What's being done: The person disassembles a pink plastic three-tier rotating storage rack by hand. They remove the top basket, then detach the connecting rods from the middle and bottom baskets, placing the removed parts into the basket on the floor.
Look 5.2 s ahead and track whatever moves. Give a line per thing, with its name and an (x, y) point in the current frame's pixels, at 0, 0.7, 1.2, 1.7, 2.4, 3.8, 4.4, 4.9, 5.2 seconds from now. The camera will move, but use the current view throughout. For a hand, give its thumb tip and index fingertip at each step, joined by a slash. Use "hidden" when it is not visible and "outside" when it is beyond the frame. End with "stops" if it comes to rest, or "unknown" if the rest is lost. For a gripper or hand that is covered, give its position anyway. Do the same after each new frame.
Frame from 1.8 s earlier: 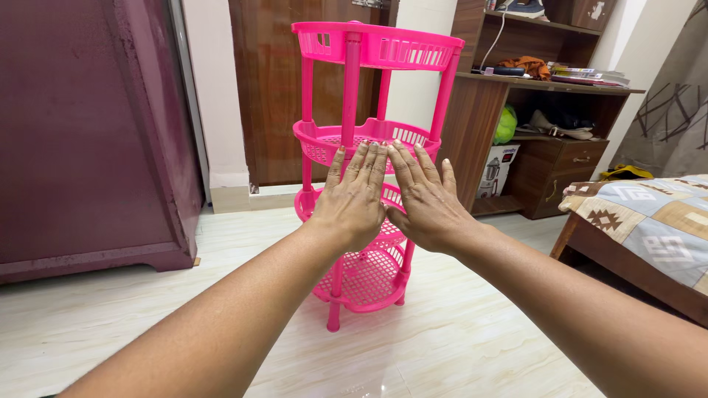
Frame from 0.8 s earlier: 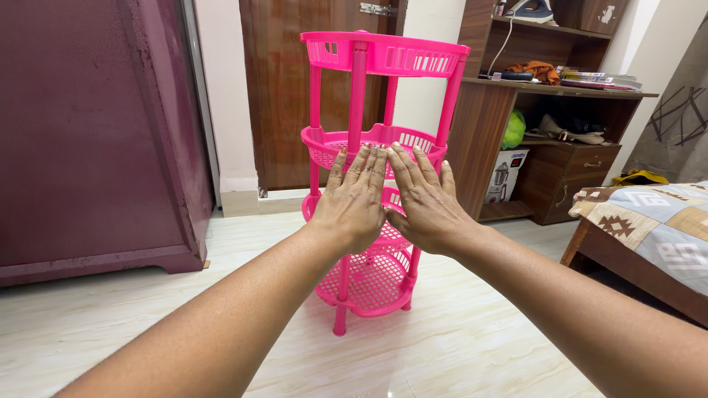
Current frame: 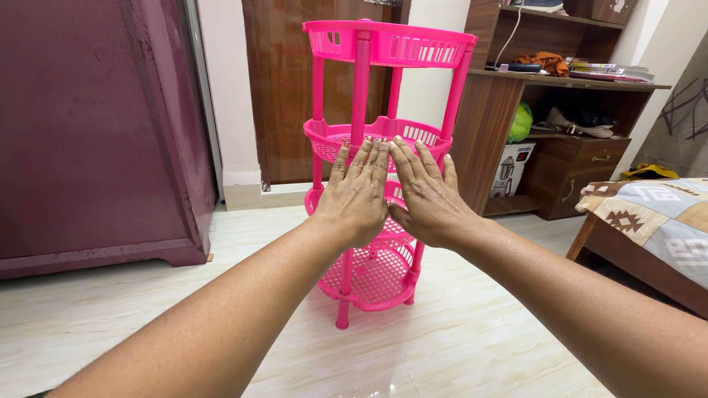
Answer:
pink plastic tiered storage rack: (381, 177) (381, 177) (381, 177) (381, 177) (371, 183) (388, 196) (399, 192) (402, 192) (394, 197)
left hand: (383, 198)/(383, 145) (374, 201)/(375, 148) (374, 176)/(381, 120) (330, 192)/(326, 198) (336, 174)/(326, 180) (347, 158)/(350, 161) (350, 163)/(347, 162) (353, 172)/(353, 171) (368, 205)/(363, 195)
right hand: (389, 210)/(395, 143) (393, 215)/(391, 152) (395, 185)/(393, 123) (415, 177)/(423, 166) (411, 173)/(422, 190) (428, 175)/(421, 183) (437, 172)/(435, 185) (460, 170)/(475, 176) (431, 80)/(492, 37)

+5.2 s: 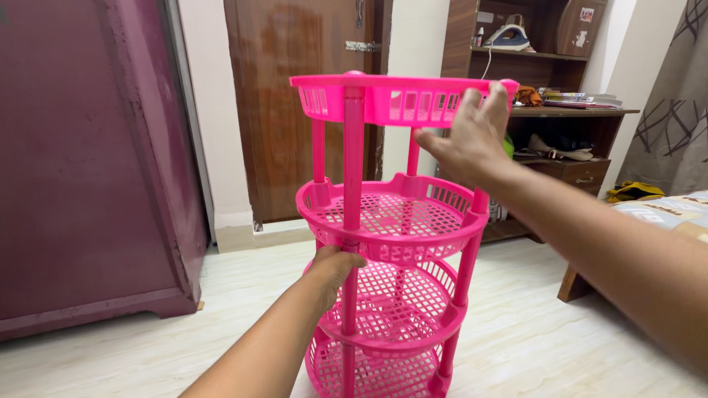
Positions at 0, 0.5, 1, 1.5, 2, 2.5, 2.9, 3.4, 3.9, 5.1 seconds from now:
pink plastic tiered storage rack: (389, 256) (393, 259) (389, 258) (371, 254) (350, 294) (341, 326) (339, 370) (351, 389) (353, 391) (358, 388)
left hand: (363, 262)/(357, 250) (363, 273)/(352, 262) (359, 273)/(350, 261) (334, 250)/(329, 241) (301, 262)/(302, 253) (307, 294)/(309, 293) (312, 333)/(320, 329) (333, 355)/(335, 357) (329, 362)/(335, 351) outside
right hand: (419, 139)/(475, 98) (417, 126)/(422, 96) (420, 126)/(426, 109) (455, 106)/(465, 98) (469, 206)/(480, 205) (477, 309)/(487, 310) outside outside outside outside

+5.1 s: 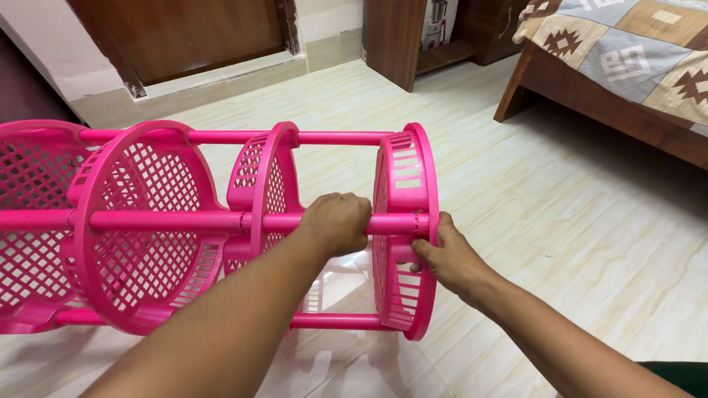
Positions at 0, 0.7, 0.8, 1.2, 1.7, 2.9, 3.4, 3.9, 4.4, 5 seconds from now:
pink plastic tiered storage rack: (232, 230) (235, 231) (232, 231) (236, 228) (234, 232) (232, 236) (225, 234) (234, 244) (232, 241) (226, 252)
left hand: (363, 239)/(358, 223) (362, 243)/(359, 234) (362, 253)/(353, 249) (364, 244)/(363, 234) (360, 243)/(356, 236) (354, 244)/(342, 234) (359, 268)/(338, 260) (309, 144)/(306, 135) (278, 169)/(260, 154) (286, 259)/(259, 236)
right hand: (415, 241)/(418, 226) (418, 245)/(422, 227) (419, 246)/(421, 227) (419, 244)/(422, 227) (418, 245)/(419, 228) (420, 243)/(421, 227) (421, 252)/(423, 231) (418, 273)/(419, 235) (422, 192)/(416, 184) (428, 291)/(421, 267)

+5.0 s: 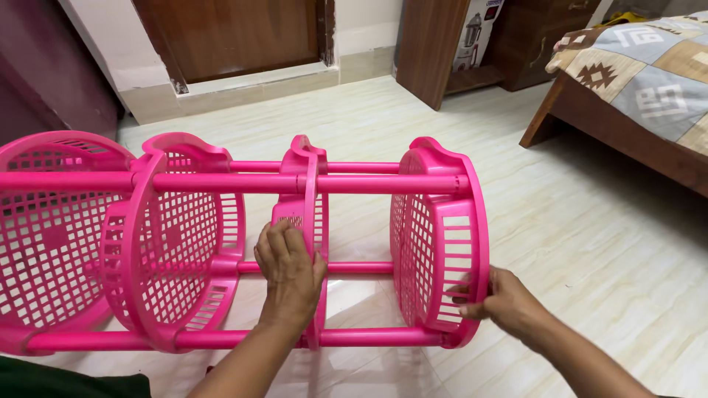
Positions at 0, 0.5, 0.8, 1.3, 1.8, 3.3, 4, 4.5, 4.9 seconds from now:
pink plastic tiered storage rack: (265, 241) (273, 234) (271, 230) (270, 226) (267, 230) (273, 229) (271, 243) (276, 243) (269, 237)
left hand: (321, 255)/(300, 230) (384, 210)/(390, 197) (392, 213)/(387, 206) (389, 205)/(388, 205) (389, 213)/(387, 207) (298, 192)/(282, 166) (352, 190)/(378, 165) (383, 212)/(377, 205) (381, 201)/(380, 194)
right hand: (456, 306)/(449, 281) (476, 227)/(459, 243) (473, 231)/(456, 241) (479, 231)/(462, 242) (479, 230)/(461, 240) (451, 227)/(452, 208) (428, 340)/(431, 285) (441, 256)/(441, 250) (446, 246)/(443, 246)

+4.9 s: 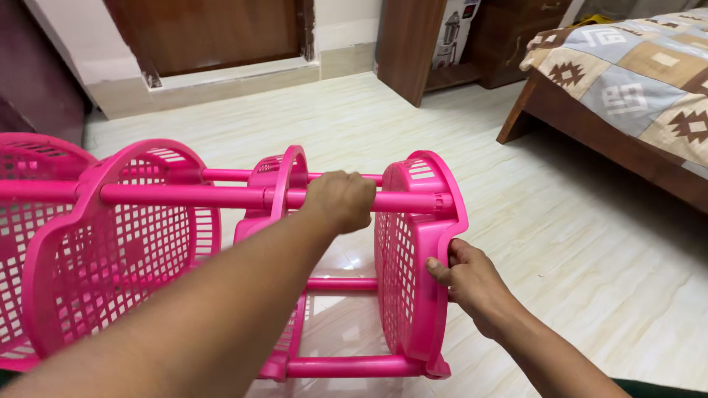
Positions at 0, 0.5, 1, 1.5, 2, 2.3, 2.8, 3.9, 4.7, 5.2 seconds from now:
pink plastic tiered storage rack: (241, 260) (237, 264) (242, 272) (251, 260) (239, 263) (236, 269) (245, 261) (248, 271) (245, 264) (240, 278)
left hand: (358, 212)/(357, 204) (351, 220)/(351, 212) (305, 165)/(274, 147) (291, 197)/(289, 168) (290, 278)/(250, 232) (300, 299)/(249, 252) (358, 194)/(360, 173) (355, 198)/(352, 192) (359, 192)/(358, 188) (321, 208)/(327, 146)
right hand: (426, 254)/(423, 254) (427, 264)/(428, 264) (434, 189)/(433, 193) (442, 224)/(442, 206) (431, 309)/(438, 275) (434, 252)/(436, 248) (441, 267)/(434, 263) (441, 276)/(443, 272) (435, 272)/(435, 265) (436, 216)/(427, 229)

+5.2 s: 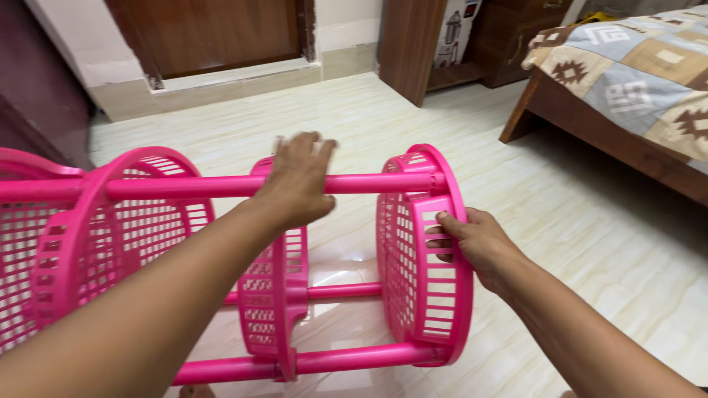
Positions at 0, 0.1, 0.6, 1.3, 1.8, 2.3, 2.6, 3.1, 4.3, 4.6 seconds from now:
pink plastic tiered storage rack: (246, 268) (245, 266) (243, 271) (245, 262) (244, 263) (251, 251) (252, 249) (245, 247) (241, 241) (240, 243)
left hand: (326, 202)/(334, 140) (301, 201)/(288, 141) (302, 217)/(278, 178) (346, 198)/(341, 188) (342, 198)/(337, 189) (388, 323)/(381, 296) (369, 330)/(371, 312) (369, 331)/(360, 302) (331, 309)/(341, 297) (334, 273)/(338, 266)
right hand: (439, 212)/(430, 224) (444, 214)/(434, 224) (444, 174)/(433, 187) (448, 176)/(441, 184) (447, 187)/(440, 199) (447, 292)/(442, 284) (439, 308)/(438, 288) (436, 321)/(435, 295) (432, 315)/(436, 286) (417, 334)/(417, 313)

